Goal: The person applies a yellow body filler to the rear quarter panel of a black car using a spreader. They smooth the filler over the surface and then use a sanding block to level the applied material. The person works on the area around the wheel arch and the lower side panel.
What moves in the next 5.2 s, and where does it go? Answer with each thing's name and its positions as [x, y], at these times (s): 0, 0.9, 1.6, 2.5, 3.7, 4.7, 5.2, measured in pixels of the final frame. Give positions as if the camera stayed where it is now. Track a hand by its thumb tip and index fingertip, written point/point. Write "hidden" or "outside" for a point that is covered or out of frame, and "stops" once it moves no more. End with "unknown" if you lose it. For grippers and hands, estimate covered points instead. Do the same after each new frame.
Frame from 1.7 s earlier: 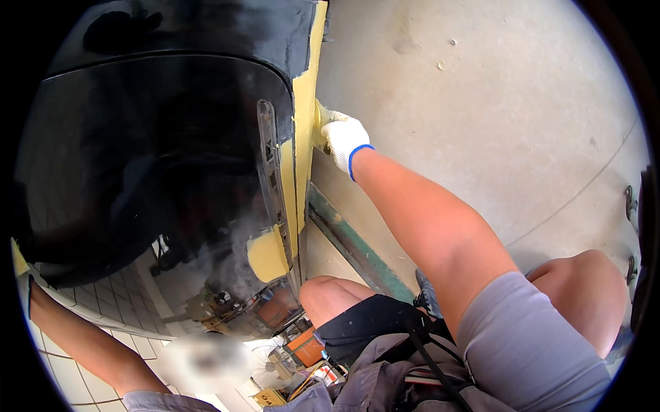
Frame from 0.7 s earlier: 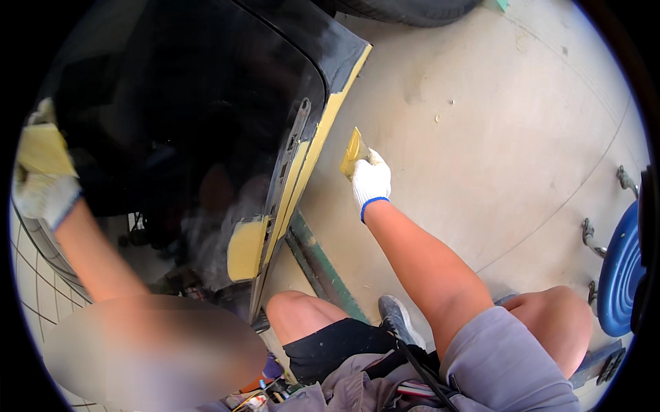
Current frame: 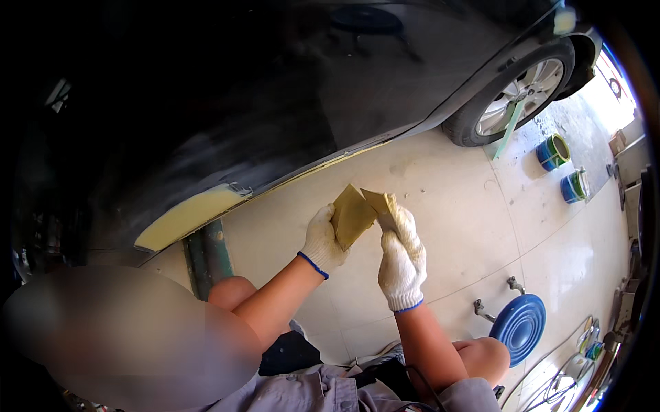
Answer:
small metal putty scraper: [382, 211] [383, 234] [391, 255] [388, 249] [416, 231] [361, 227] [332, 233]
wide yellow filler spreader: [352, 215] [357, 248] [363, 218] [366, 246] [312, 218] [42, 114] [53, 112]
left hand: [329, 202]/[349, 200] [340, 213]/[351, 213] [347, 232]/[347, 211] [361, 264]/[372, 239] [271, 233]/[289, 210] unknown
right hand: [386, 233]/[387, 201] [386, 210]/[369, 216] [404, 252]/[399, 243] [396, 246]/[390, 238] [427, 223]/[419, 215] [371, 226]/[363, 216] [339, 233]/[335, 223]

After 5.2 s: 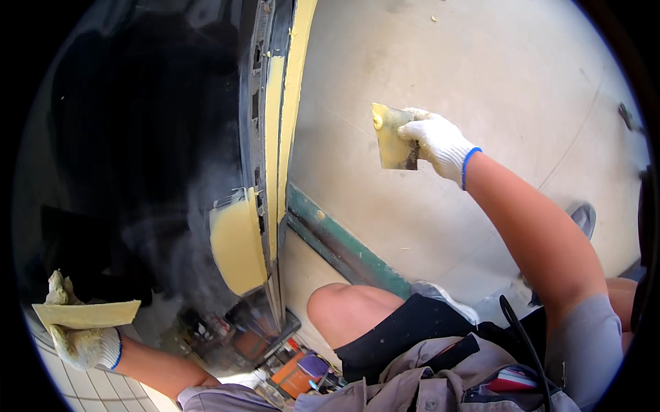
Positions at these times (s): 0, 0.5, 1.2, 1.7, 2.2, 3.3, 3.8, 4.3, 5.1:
small metal putty scraper: [395, 137] [320, 111] [319, 100] [303, 98] [313, 122] [304, 123] [352, 126] [419, 73] outside
wide yellow filler spreader: [88, 314] [71, 296] [50, 268] [49, 270] [50, 271] [56, 263] [71, 252] [98, 234] [314, 347]
right hand: [400, 131]/[389, 122] [328, 105]/[322, 93] [325, 94]/[322, 83] [305, 94]/[306, 76] [317, 120]/[314, 104] [314, 117]/[317, 100] [360, 124]/[364, 102] [434, 68]/[434, 33] outside

